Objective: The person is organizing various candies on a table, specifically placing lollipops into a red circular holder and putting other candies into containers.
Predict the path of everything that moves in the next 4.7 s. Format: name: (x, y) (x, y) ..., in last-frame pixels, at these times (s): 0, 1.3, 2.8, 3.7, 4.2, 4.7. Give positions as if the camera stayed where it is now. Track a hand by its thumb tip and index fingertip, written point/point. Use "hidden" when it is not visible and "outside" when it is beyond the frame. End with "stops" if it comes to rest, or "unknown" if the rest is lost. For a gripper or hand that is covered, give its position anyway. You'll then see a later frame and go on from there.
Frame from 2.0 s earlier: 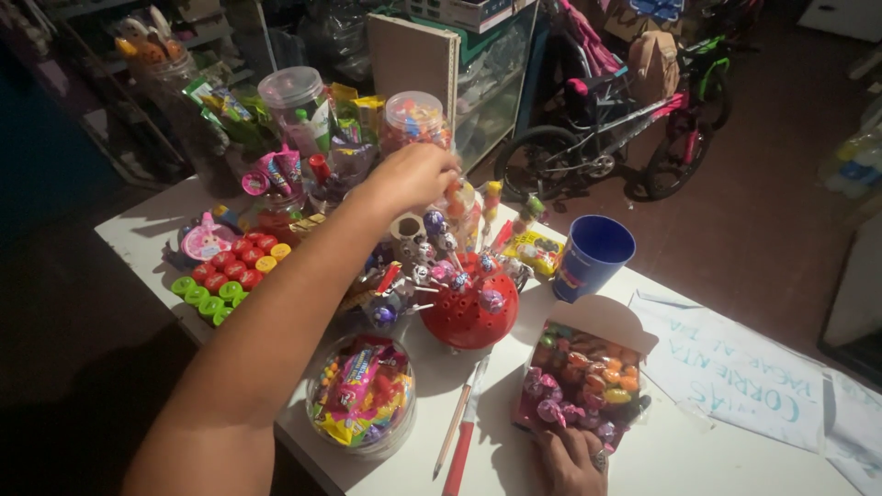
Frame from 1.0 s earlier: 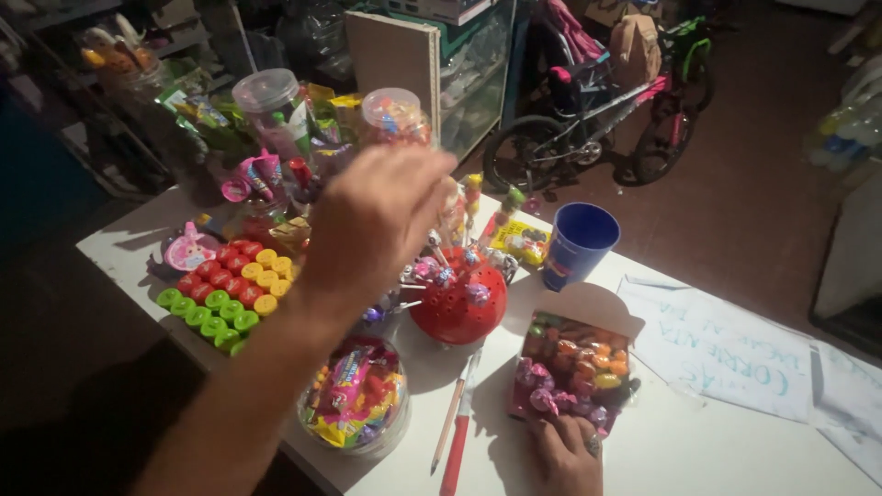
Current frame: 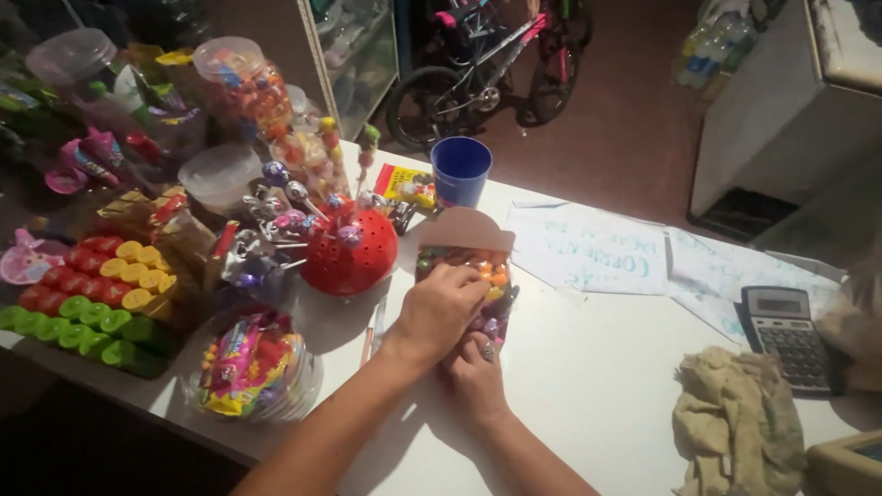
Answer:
yellow lollipop: (492, 293) (341, 277) (271, 254) (275, 259) (274, 265) (277, 267)
left hand: (480, 298)/(478, 293) (344, 287)/(339, 259) (267, 261)/(262, 247) (277, 270)/(270, 248) (275, 280)/(256, 253) (331, 310)/(324, 294)
right hand: (444, 356)/(441, 352) (405, 376)/(409, 357) (441, 358)/(435, 341) (437, 362)/(433, 344) (442, 362)/(435, 343) (406, 384)/(420, 347)

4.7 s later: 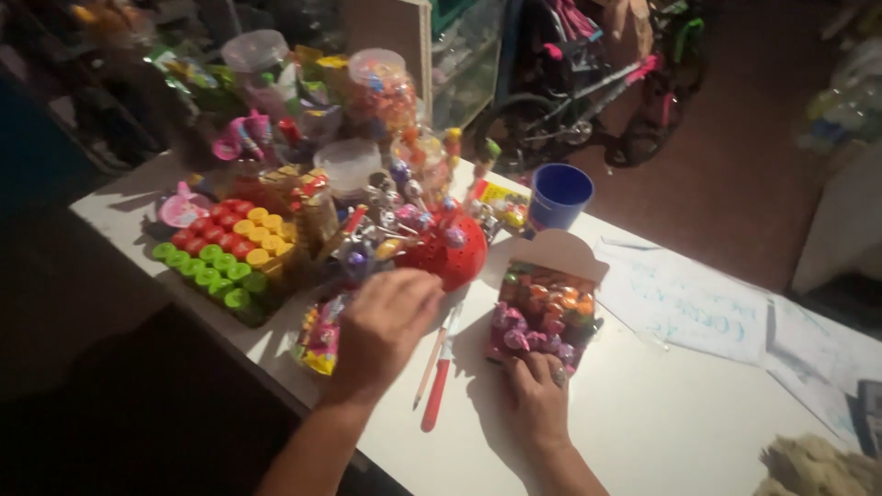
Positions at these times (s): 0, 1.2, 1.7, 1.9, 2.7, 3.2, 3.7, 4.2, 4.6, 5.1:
pink wrapped lollipop: hidden (506, 318) (508, 316) (510, 313) (502, 291) (412, 251) (424, 249) stops
left hand: (437, 294)/(437, 278) (482, 312)/(489, 315) (485, 324)/(489, 324) (484, 322)/(490, 325) (498, 294)/(496, 294) (404, 269)/(407, 250) (417, 262)/(421, 247) (420, 262)/(423, 244) (435, 273)/(437, 257) (513, 354)/(516, 330)
right hand: (477, 383)/(497, 351) (492, 376)/(504, 358) (486, 378)/(501, 348) (489, 372)/(484, 365) (488, 378)/(488, 355) (499, 379)/(498, 353) (502, 378)/(498, 349) (500, 378)/(499, 347) (489, 379)/(495, 353) (502, 375)/(498, 359)

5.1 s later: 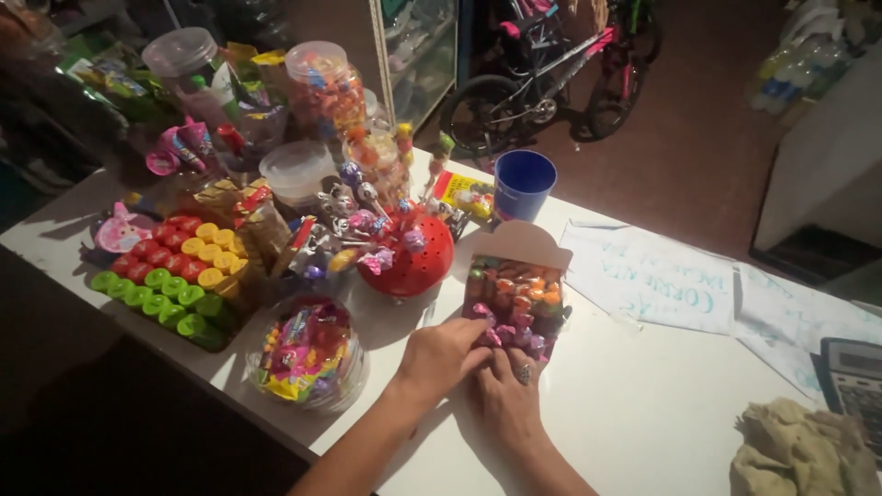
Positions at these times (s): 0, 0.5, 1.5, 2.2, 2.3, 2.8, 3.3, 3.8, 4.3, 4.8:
pink wrapped lollipop: (485, 328) (486, 329) (413, 275) (414, 271) (415, 270) (404, 248) (415, 270) stops
left hand: (486, 351)/(487, 325) (485, 352)/(486, 323) (406, 284)/(408, 269) (402, 280)/(410, 265) (398, 277)/(409, 259) (396, 265)/(406, 247) (415, 284)/(416, 274) (411, 291)/(415, 275) (462, 329)/(478, 309) (482, 320)/(478, 318)
right hand: (477, 373)/(471, 357) (477, 371)/(477, 350) (487, 376)/(478, 341) stops

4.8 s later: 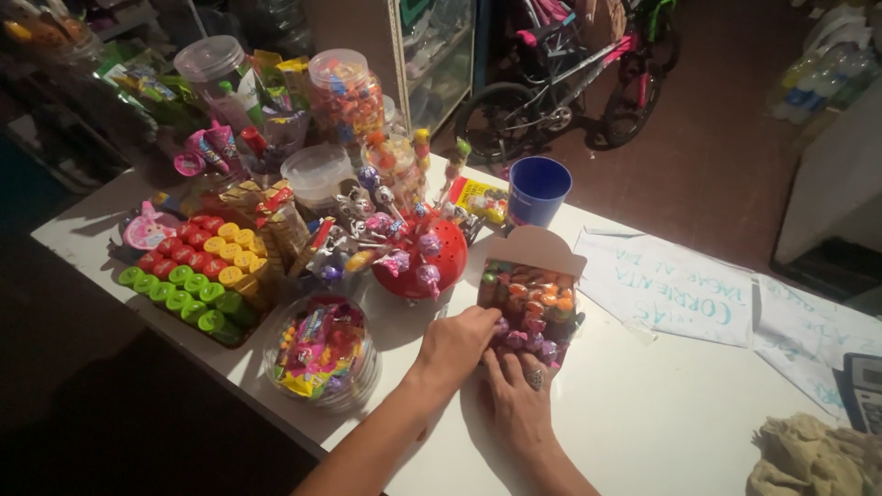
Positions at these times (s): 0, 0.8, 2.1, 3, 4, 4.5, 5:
pink wrapped lollipop: (499, 327) (497, 327) (361, 283) (372, 278) (372, 285) (366, 287) (356, 288)
left hand: (494, 327)/(490, 324) (481, 322)/(479, 327) (344, 300)/(339, 305) (363, 290)/(356, 296) (360, 304)/(351, 296) (356, 314)/(349, 308) (356, 316)/(334, 297)

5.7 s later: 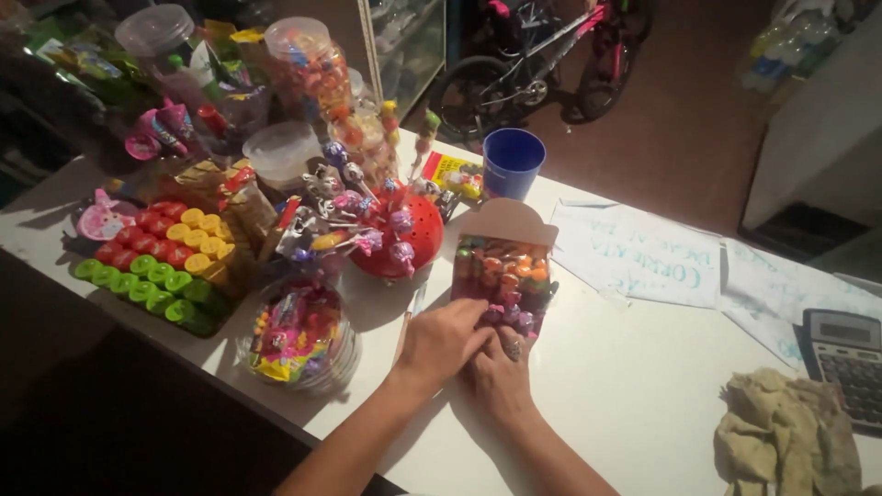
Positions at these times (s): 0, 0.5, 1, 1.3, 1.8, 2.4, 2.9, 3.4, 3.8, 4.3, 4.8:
pink wrapped lollipop: (493, 314) (494, 313) (489, 314) (427, 330) (344, 280) (354, 260) stops
left hand: (488, 328)/(484, 306) (488, 308)/(483, 316) (482, 318)/(479, 313) (418, 338)/(422, 329) (335, 296)/(332, 291) (345, 275)/(340, 271) (348, 272)/(340, 265) (352, 279)/(346, 275) stops
right hand: (464, 352)/(463, 343) (461, 355)/(464, 329) (453, 355)/(455, 334) (451, 360)/(450, 328) (468, 361)/(461, 323) stops

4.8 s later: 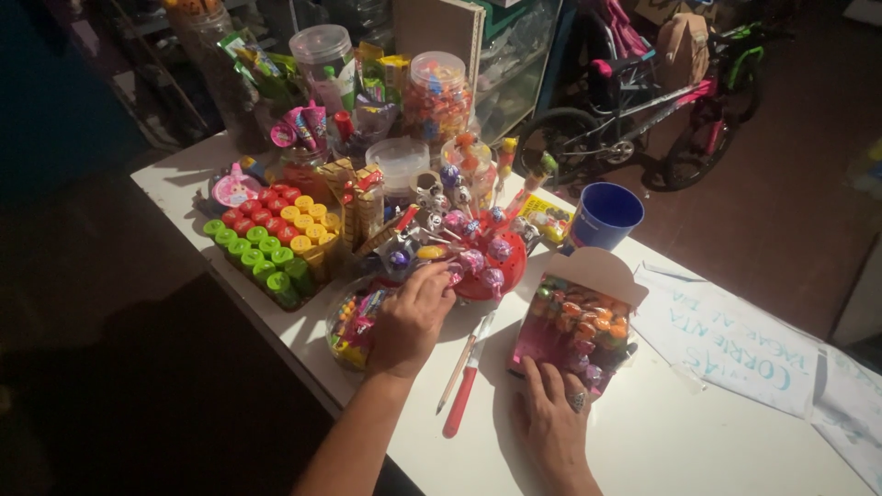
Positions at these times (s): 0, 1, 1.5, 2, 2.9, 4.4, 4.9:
purple wrapped lollipop: (580, 362) (580, 362) (580, 362) (580, 362) (596, 372) (543, 263) (531, 251)
left hand: (450, 285)/(448, 279) (449, 306)/(446, 281) (448, 306)/(444, 284) (473, 339)/(473, 332) (520, 409)/(534, 377) (530, 399)/(551, 360) (524, 405)/(544, 369)
right hand: (525, 396)/(528, 360) (527, 400)/(527, 359) (530, 398)/(528, 359) (517, 395)/(527, 358) (571, 366)/(596, 353) (538, 272)/(546, 251) (525, 256)/(532, 241)

